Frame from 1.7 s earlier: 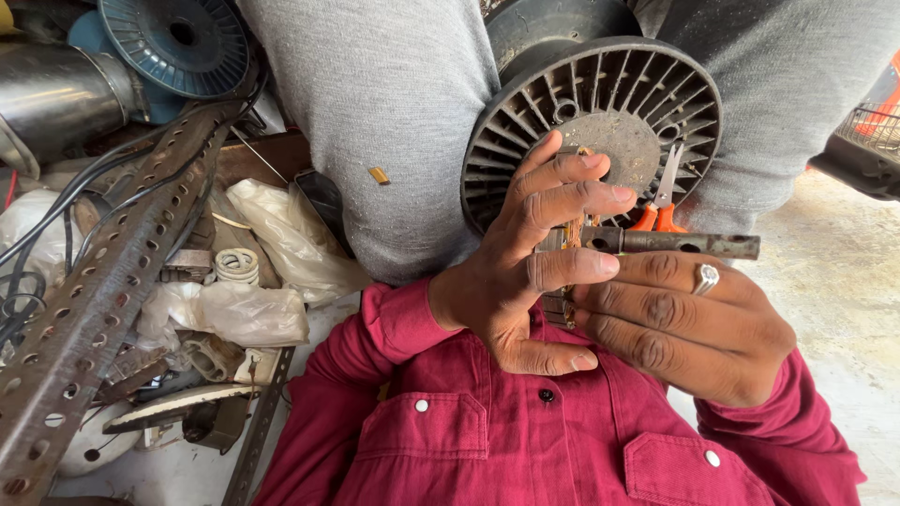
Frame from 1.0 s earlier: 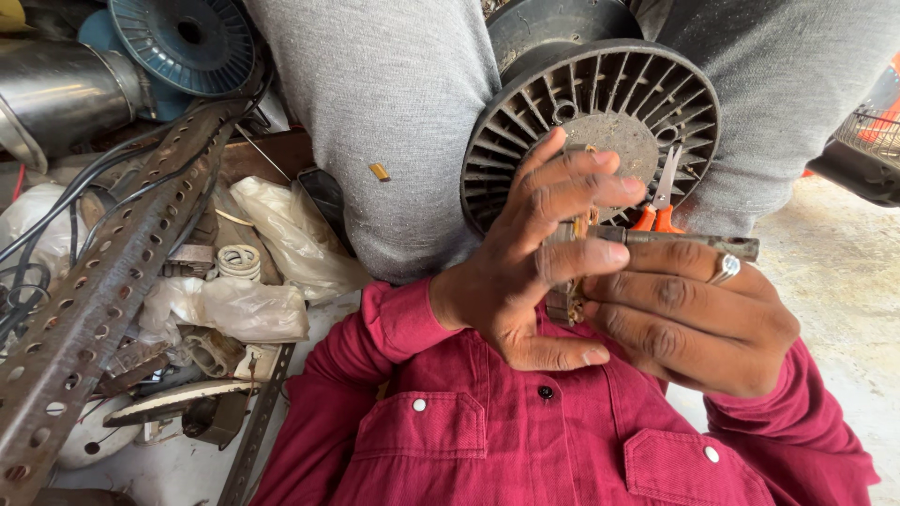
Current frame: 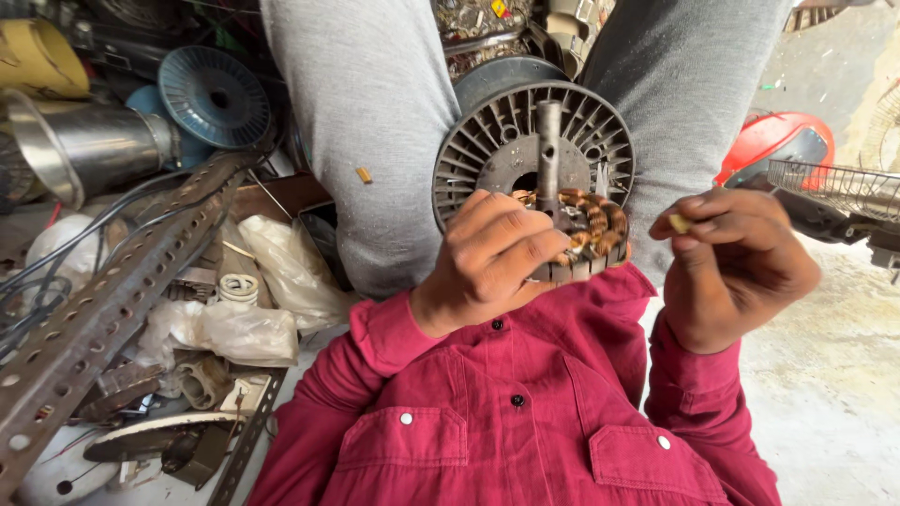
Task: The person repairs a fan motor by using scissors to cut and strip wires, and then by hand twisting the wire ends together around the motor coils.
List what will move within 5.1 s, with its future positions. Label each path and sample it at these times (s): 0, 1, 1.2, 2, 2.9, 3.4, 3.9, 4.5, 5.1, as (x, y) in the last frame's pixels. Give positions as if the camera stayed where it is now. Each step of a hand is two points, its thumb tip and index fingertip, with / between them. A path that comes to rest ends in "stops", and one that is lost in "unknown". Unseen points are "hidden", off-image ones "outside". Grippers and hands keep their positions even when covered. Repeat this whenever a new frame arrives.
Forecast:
fan motor stator with copper coils and shaft: (555, 239) (551, 197) stops
orange-handled scissors: (602, 186) (602, 186) (598, 224) (639, 281) (539, 318) (540, 318) (527, 316) (497, 306) (537, 310)
small yellowish insulation piece: (679, 224) (553, 327) hidden hidden (494, 302) (485, 301) (467, 307) (440, 310) (462, 307)
left hand: (579, 277)/(561, 240) (542, 325)/(551, 321) (525, 298)/(530, 291) (499, 288)/(499, 279) (492, 305)/(486, 301) (485, 303)/(477, 300) (466, 312)/(458, 309) (435, 308)/(425, 304) (451, 306)/(416, 284)
right hand: (679, 222)/(693, 228) (563, 334)/(564, 333) (582, 263)/(597, 248) (612, 306)/(622, 270) (520, 367)/(518, 300) (528, 366)/(529, 307) (517, 362)/(518, 310) (503, 348)/(487, 294) (547, 340)/(542, 299)

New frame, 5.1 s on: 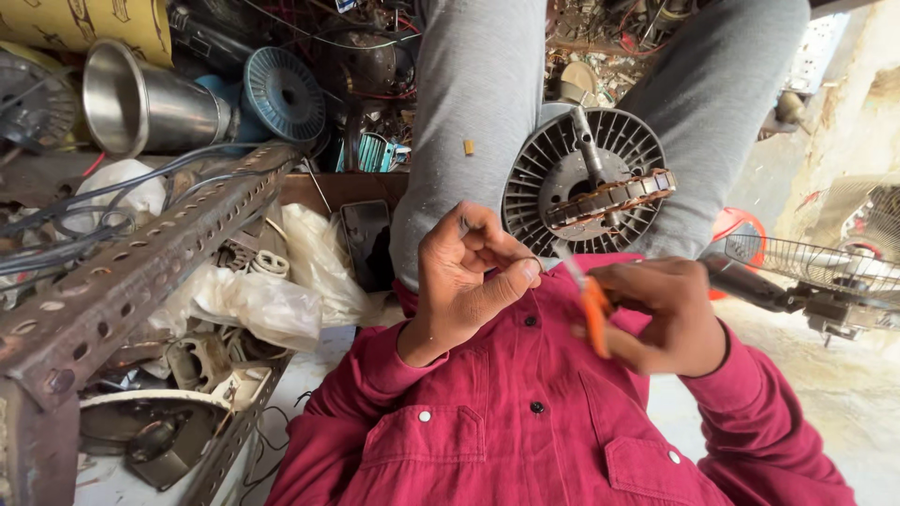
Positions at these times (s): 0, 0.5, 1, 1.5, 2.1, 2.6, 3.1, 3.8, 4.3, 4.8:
orange-handled scissors: (591, 295) (637, 237) (623, 244) stops
small yellowish insulation piece: (543, 267) (578, 274) (611, 280) (615, 269) hidden hidden hidden hidden hidden hidden
left hand: (530, 266)/(502, 242) (562, 258)/(565, 254) (595, 279)/(593, 277) (610, 270)/(609, 266) (598, 224)/(611, 164) (593, 226)/(609, 171) (592, 226)/(612, 176) (590, 227)/(599, 167) (591, 222)/(591, 170) (590, 223)/(586, 177)
right hand: (598, 324)/(597, 284) (624, 260)/(642, 251) (614, 291)/(631, 267) (622, 275)/(634, 263) (620, 215)/(644, 214) (617, 222)/(634, 223) (622, 222)/(638, 223) (618, 223)/(628, 213) (615, 217)/(623, 210) (619, 216)/(629, 210)

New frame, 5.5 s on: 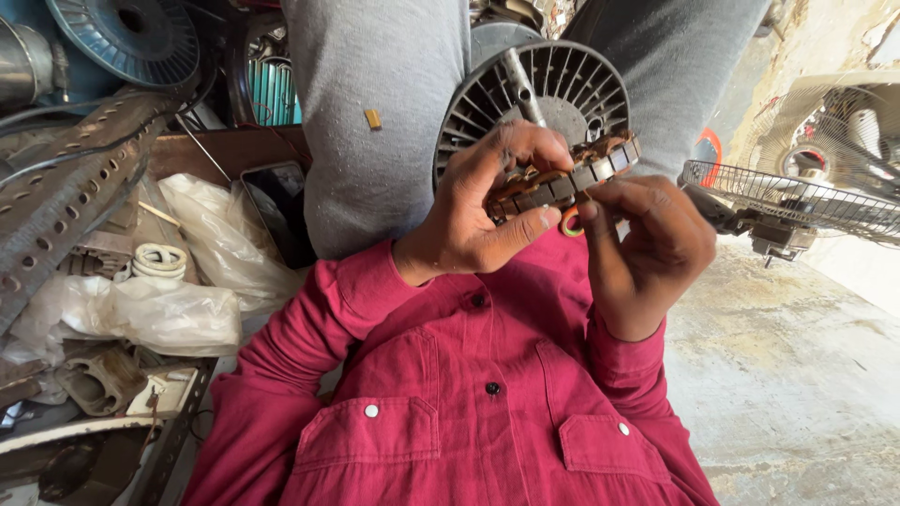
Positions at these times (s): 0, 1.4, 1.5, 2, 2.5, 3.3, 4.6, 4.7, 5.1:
fan motor stator with copper coils and shaft: (565, 177) (519, 133) (513, 128) (513, 127) (514, 125) (533, 150) (545, 148) (547, 152) (556, 167)
left hand: (549, 213)/(557, 161) (525, 198)/(509, 130) (516, 195)/(502, 122) (508, 193)/(496, 135) (513, 182)/(501, 126) (528, 198)/(522, 131) (537, 205)/(530, 134) (538, 209)/(531, 139) (542, 218)/(546, 162)
right hand: (587, 198)/(597, 190) (549, 165)/(584, 132) (548, 163)/(582, 133) (543, 174)/(584, 140) (540, 169)/(577, 141) (555, 182)/(591, 157) (567, 186)/(598, 155) (568, 186)/(599, 157) (568, 200)/(601, 170)

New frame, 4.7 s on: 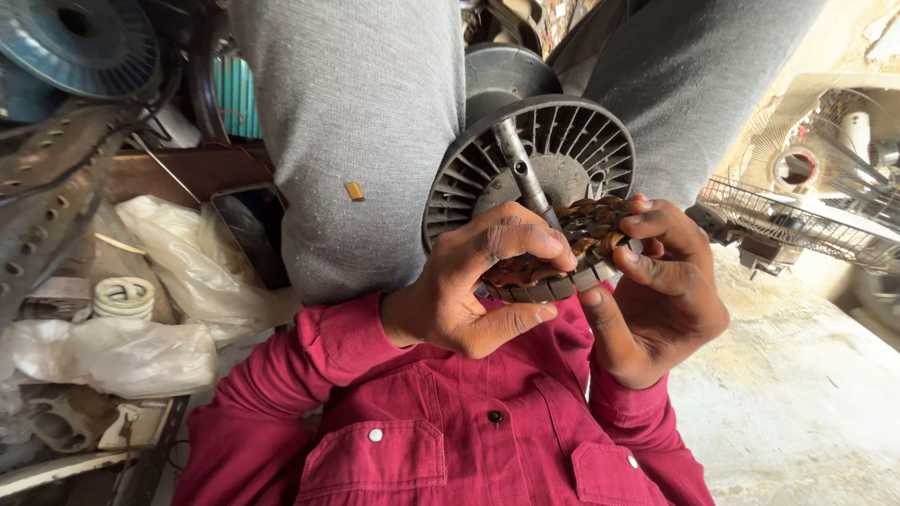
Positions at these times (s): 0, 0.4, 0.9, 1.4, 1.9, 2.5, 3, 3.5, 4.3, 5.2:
fan motor stator with copper coils and shaft: (567, 252) (575, 269) (578, 277) (583, 271) (579, 277) (555, 245) (553, 241) (561, 258) (628, 361) (644, 472)
left hand: (552, 309)/(554, 248) (555, 317)/(568, 277) (557, 308)/(571, 265) (565, 298)/(589, 252) (565, 329)/(567, 281) (545, 308)/(553, 284) (554, 306)/(560, 286) (558, 324)/(572, 274) (547, 318)/(615, 275) (536, 342)/(639, 365)
right hand: (586, 286)/(621, 258) (585, 301)/(622, 272) (585, 292)/(627, 264) (590, 281)/(630, 270) (594, 318)/(638, 285) (576, 319)/(633, 287) (575, 310)/(631, 276) (585, 301)/(631, 266) (758, 406)/(806, 285) outside/(877, 446)

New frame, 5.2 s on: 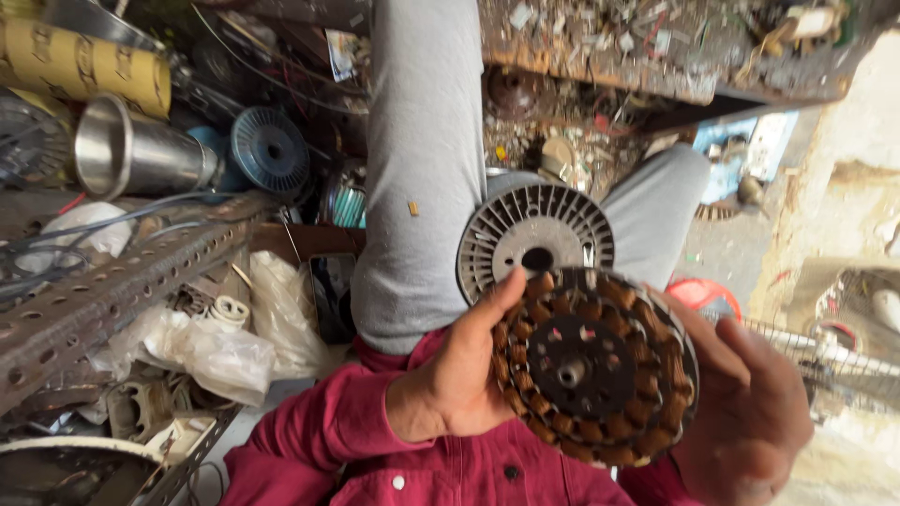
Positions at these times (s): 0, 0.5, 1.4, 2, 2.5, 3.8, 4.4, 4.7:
fan motor stator with copper coils and shaft: (593, 365) (590, 348) (607, 343) (599, 326) (571, 297) (573, 267) (565, 282) (568, 302)
left hand: (515, 267)/(589, 301) (608, 432)/(596, 386) (590, 439)/(621, 462) (607, 410)/(630, 434) (574, 367)/(553, 248) (542, 277)/(545, 228) (544, 301)/(539, 240) (565, 340)/(545, 300)
right hand: (778, 467)/(742, 324) (777, 379)/(713, 290) (809, 416)/(758, 314) (752, 350)/(715, 272) (706, 283)/(646, 229) (696, 286)/(662, 233) (625, 272)/(594, 263) (623, 320)/(597, 303)

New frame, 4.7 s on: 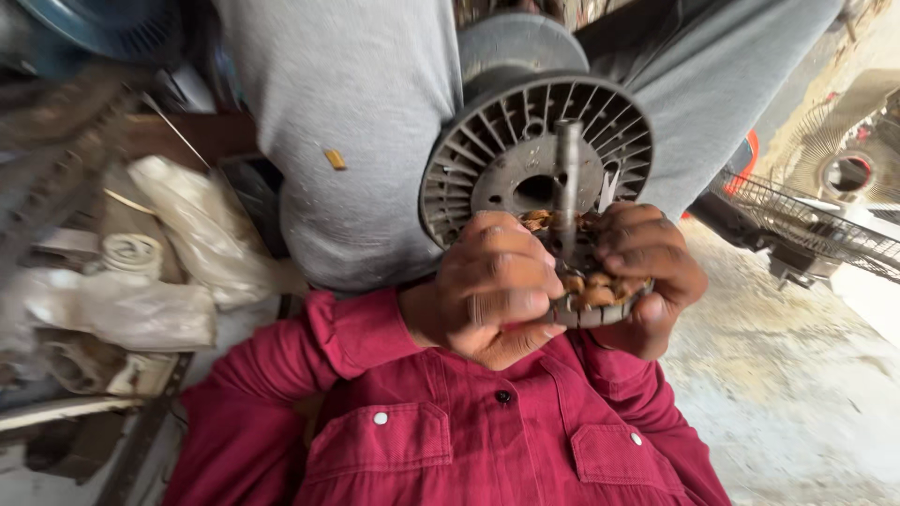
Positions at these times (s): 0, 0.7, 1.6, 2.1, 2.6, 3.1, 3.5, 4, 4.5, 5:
fan motor stator with copper coils and shaft: (570, 271) (563, 266) (585, 272) (584, 230) (580, 185) (585, 169) (579, 165) (576, 163) (581, 159) (582, 160)
left hand: (560, 329)/(539, 300) (558, 318)/(554, 319) (576, 288)/(569, 247) (584, 252)/(572, 215) (569, 195)/(548, 161) (575, 211)/(553, 161) (550, 203)/(545, 163) (541, 203)/(545, 163) (545, 202)/(541, 149) (552, 203)/(544, 150)
right hand: (645, 299)/(607, 256) (644, 328)/(609, 281) (663, 270)/(620, 229) (654, 217)/(619, 193) (662, 162)/(608, 158) outside outside outside outside outside

